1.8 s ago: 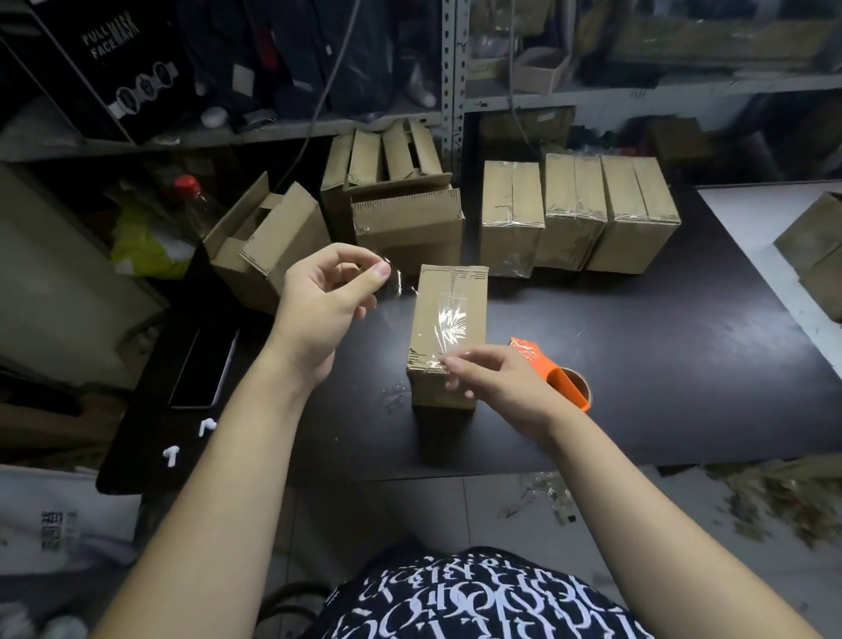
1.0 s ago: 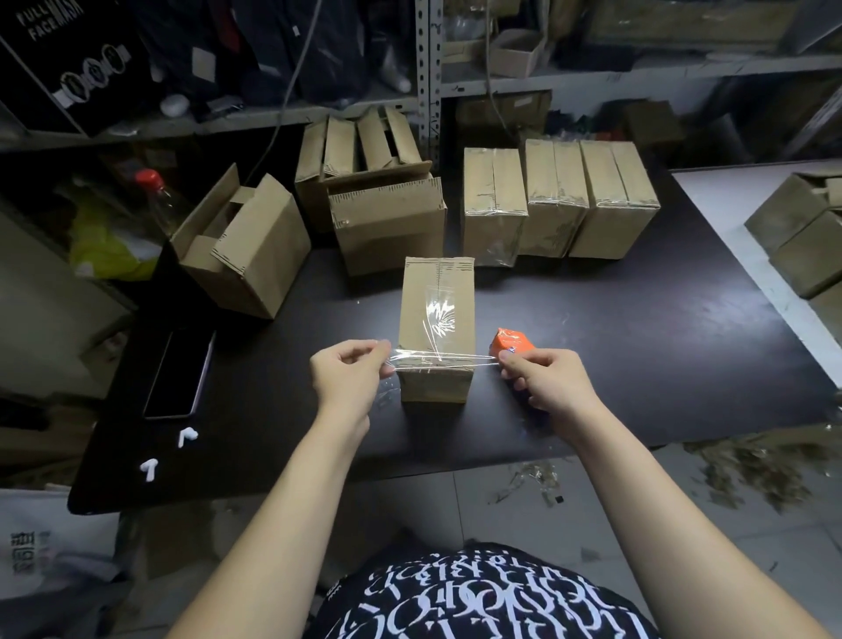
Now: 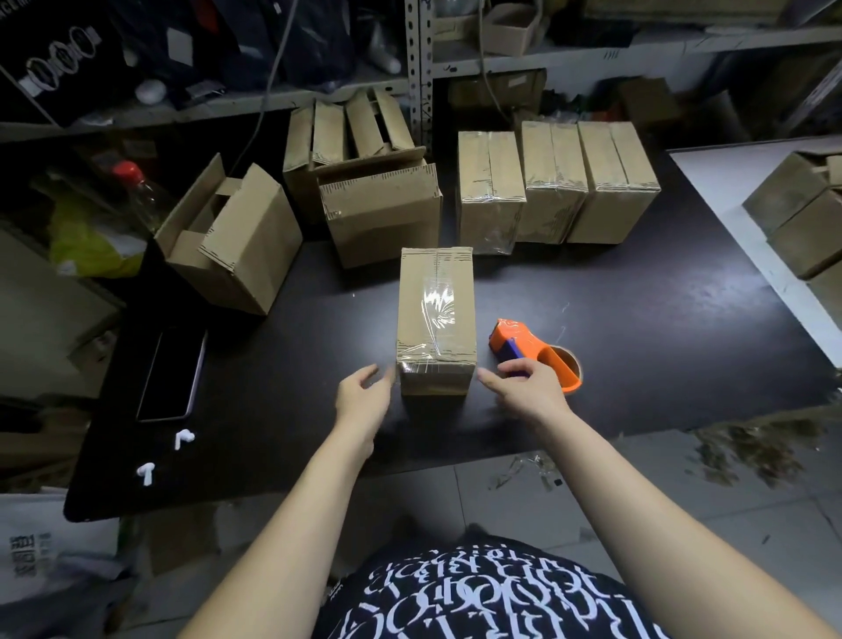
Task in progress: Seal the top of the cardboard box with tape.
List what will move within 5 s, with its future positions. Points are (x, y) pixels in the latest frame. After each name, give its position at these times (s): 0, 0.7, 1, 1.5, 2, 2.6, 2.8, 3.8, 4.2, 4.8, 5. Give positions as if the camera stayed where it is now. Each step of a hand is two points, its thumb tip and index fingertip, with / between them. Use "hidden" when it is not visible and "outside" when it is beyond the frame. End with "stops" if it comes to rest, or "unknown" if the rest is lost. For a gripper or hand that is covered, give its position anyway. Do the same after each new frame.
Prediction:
small brown cardboard box: (435, 319) (437, 322) (441, 320) (442, 318) (441, 318) (442, 319) (443, 318) (429, 325) (423, 332) (452, 327) (457, 327)
orange and blue tape dispenser: (534, 356) (534, 356) (534, 356) (534, 356) (534, 356) (534, 356) (534, 356) (534, 356) (534, 356) (543, 361) (557, 345)
left hand: (388, 363)/(384, 363) (406, 368)/(414, 358) (406, 364)/(414, 354) (407, 369)/(410, 353) (417, 364)/(405, 365) (407, 374)/(403, 364) (415, 378)/(408, 366) (413, 292)/(381, 256) (385, 318)/(368, 304) (439, 323)/(400, 320) (441, 323)/(405, 299)
right hand: (477, 367)/(495, 367) (470, 371)/(469, 360) (475, 364)/(472, 360) (476, 360)/(474, 358) (471, 366)/(477, 357) (474, 372)/(485, 359) (477, 373)/(484, 360) (477, 330)/(485, 353) (479, 344)/(495, 326) (522, 376)/(543, 371) (533, 364)/(555, 360)

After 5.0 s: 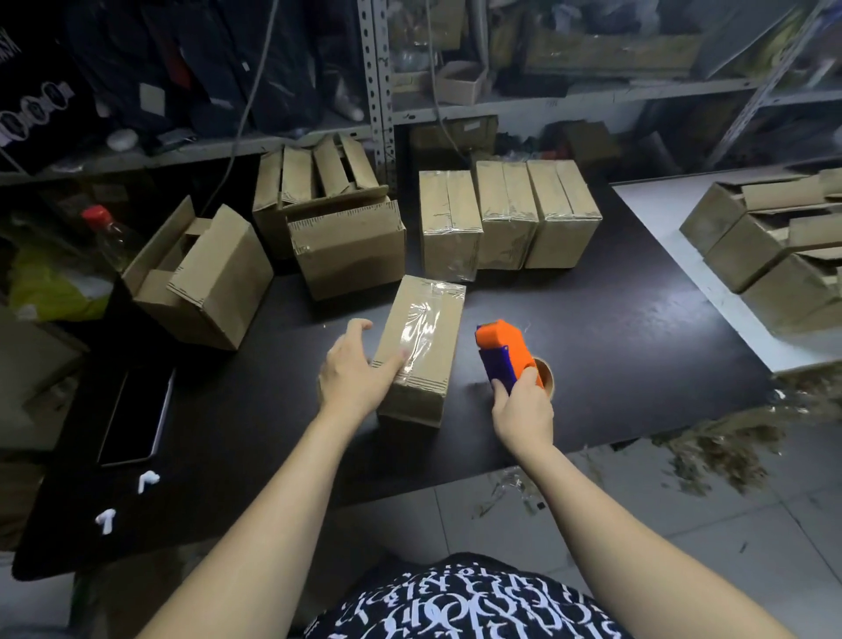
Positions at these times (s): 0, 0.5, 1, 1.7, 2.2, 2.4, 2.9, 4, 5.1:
orange and blue tape dispenser: (509, 360) (477, 342) (451, 348) (435, 350) (474, 361) (473, 358) (481, 346) (523, 379) (523, 379)
strip of clear tape: hidden hidden hidden hidden (400, 300) (396, 294) (431, 286) (404, 329) (407, 376)
left hand: (407, 347)/(372, 326) (463, 281)/(463, 257) (432, 296)/(436, 276) (417, 302)/(411, 307) (381, 254)/(380, 253) (371, 246)/(370, 245) (411, 265)/(408, 257) (381, 318)/(385, 325) (369, 352)/(372, 359)
right hand: (498, 382)/(519, 377) (452, 370)/(496, 362) (439, 377)/(471, 352) (426, 382)/(466, 359) (464, 386)/(494, 375) (462, 383)/(492, 371) (468, 367)/(493, 368) (425, 351)/(389, 326) (439, 370)/(444, 386)

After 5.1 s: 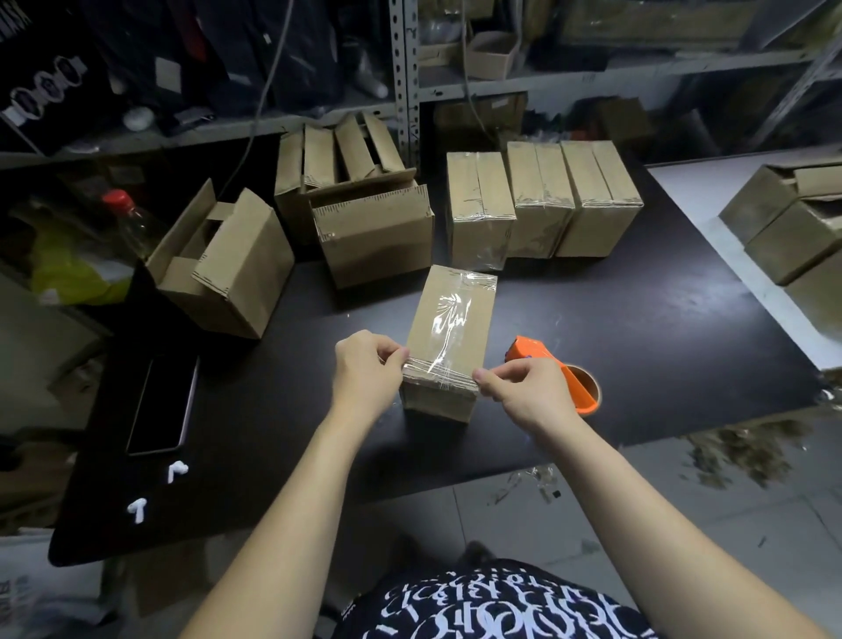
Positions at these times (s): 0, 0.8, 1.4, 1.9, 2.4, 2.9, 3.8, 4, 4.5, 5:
strip of clear tape: (441, 373) (449, 372) (449, 372) (438, 379) (441, 380) (440, 380) (442, 384) (449, 387) (457, 376) (456, 381)
left hand: (401, 347)/(404, 354) (405, 354)/(412, 362) (409, 362)/(411, 366) (398, 356)/(398, 368) (396, 361)/(400, 360) (400, 365)/(402, 366) (390, 385)/(401, 373) (400, 391)/(412, 379) (412, 384)/(417, 378) (419, 391)/(417, 384)
right hand: (475, 367)/(479, 383) (489, 358)/(491, 374) (487, 366)/(489, 373) (480, 373)/(480, 379) (480, 370)/(482, 374) (478, 377)/(481, 377) (489, 393)/(492, 382) (491, 404)/(487, 386) (494, 393)/(491, 386) (493, 389)/(494, 388)

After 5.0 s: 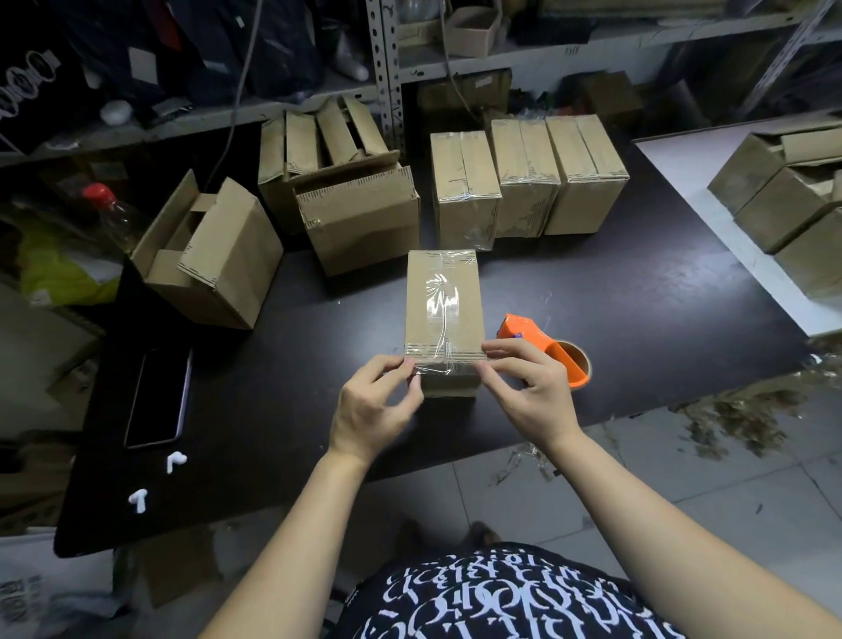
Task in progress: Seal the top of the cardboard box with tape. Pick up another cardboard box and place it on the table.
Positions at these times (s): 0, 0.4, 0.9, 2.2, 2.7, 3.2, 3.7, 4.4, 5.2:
small brown cardboard box: (443, 323) (442, 322) (447, 319) (454, 294) (464, 255) (469, 211) stops
brown cardboard box with corrugated flap edge: (359, 216) (359, 216) (359, 216) (359, 216) (359, 216) (359, 216) (356, 208) (367, 278) (432, 355)
taped brown cardboard box: (464, 188) (464, 188) (464, 188) (464, 188) (464, 188) (464, 137) stops
left hand: (408, 371)/(407, 364) (412, 364)/(403, 369) (412, 372)/(409, 360) (446, 294)/(439, 269) (454, 262)/(448, 242) (446, 218)/(440, 196) (314, 195)/(271, 160) (322, 254)/(303, 229) (388, 343)/(384, 331)
right hand: (481, 365)/(482, 365) (476, 368)/(484, 366) (481, 364)/(487, 346) (475, 315)/(472, 279) (487, 274)/(484, 246) (481, 222)/(485, 197) (385, 186)/(403, 145) (407, 261)/(426, 231) (491, 335)/(498, 318)

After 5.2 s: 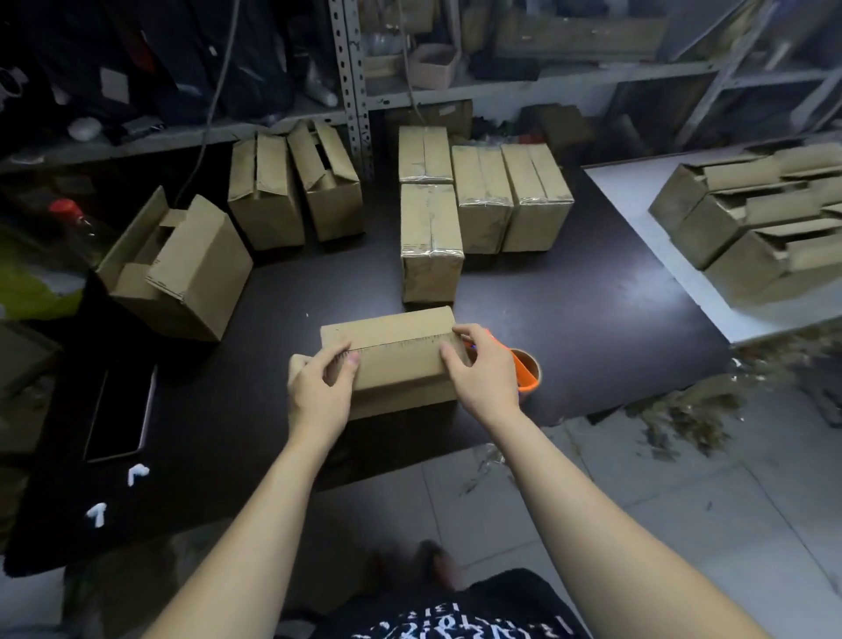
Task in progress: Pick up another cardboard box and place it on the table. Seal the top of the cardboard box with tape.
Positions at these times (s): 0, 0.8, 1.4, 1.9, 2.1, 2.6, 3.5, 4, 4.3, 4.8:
orange and blue tape dispenser: (518, 369) (499, 358) (499, 278) (449, 303) (449, 303) (451, 312) (456, 309) (429, 306) (415, 317) (419, 316)
left hand: (351, 351)/(348, 340) (351, 350)/(347, 335) (390, 265)/(399, 244) (441, 240)/(445, 245) (430, 233)/(435, 237) (341, 204)/(353, 208) (347, 354)/(318, 280) (348, 354)/(299, 306) (336, 362)/(300, 328) (306, 357)/(309, 357)
right hand: (446, 343)/(454, 327) (485, 379)/(505, 369) (462, 312)/(498, 305) (431, 345)/(465, 305) (437, 343)/(467, 308) (442, 353)/(468, 323) (457, 339)/(476, 289) (425, 334)/(439, 288) (409, 314)/(421, 295) (413, 313)/(425, 293)

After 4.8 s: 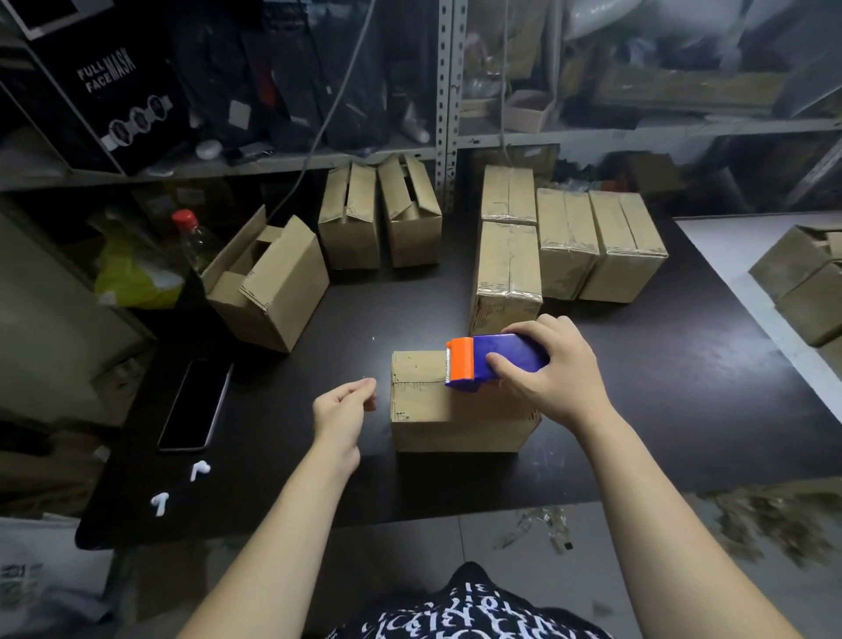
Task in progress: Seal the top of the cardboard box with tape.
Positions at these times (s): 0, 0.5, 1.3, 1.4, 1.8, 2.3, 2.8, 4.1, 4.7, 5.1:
brown cardboard box with corrugated flap edge: (462, 402) (469, 398) (499, 393) (500, 393) (495, 391) (499, 390) (499, 391) (458, 382) (463, 382) (466, 392)
orange and blue tape dispenser: (496, 361) (500, 360) (530, 365) (537, 371) (594, 418) (619, 467) (601, 467) (572, 378) (541, 385) (486, 390)
left hand: (371, 384)/(374, 384) (401, 380)/(397, 356) (458, 331)/(458, 333) (459, 333)/(458, 333) (460, 332)/(450, 321) (459, 334)/(449, 325) (462, 332)/(455, 330) (422, 376)/(392, 379) (446, 375)/(415, 391) (445, 338)/(451, 339)
right hand: (491, 358)/(504, 337) (498, 354)/(511, 332) (529, 361)/(536, 334) (540, 369)/(545, 338) (604, 428)/(602, 404) (618, 478)/(645, 497) (595, 473)/(634, 497) (562, 399)/(575, 411) (533, 397)/(541, 402) (486, 428)/(506, 419)

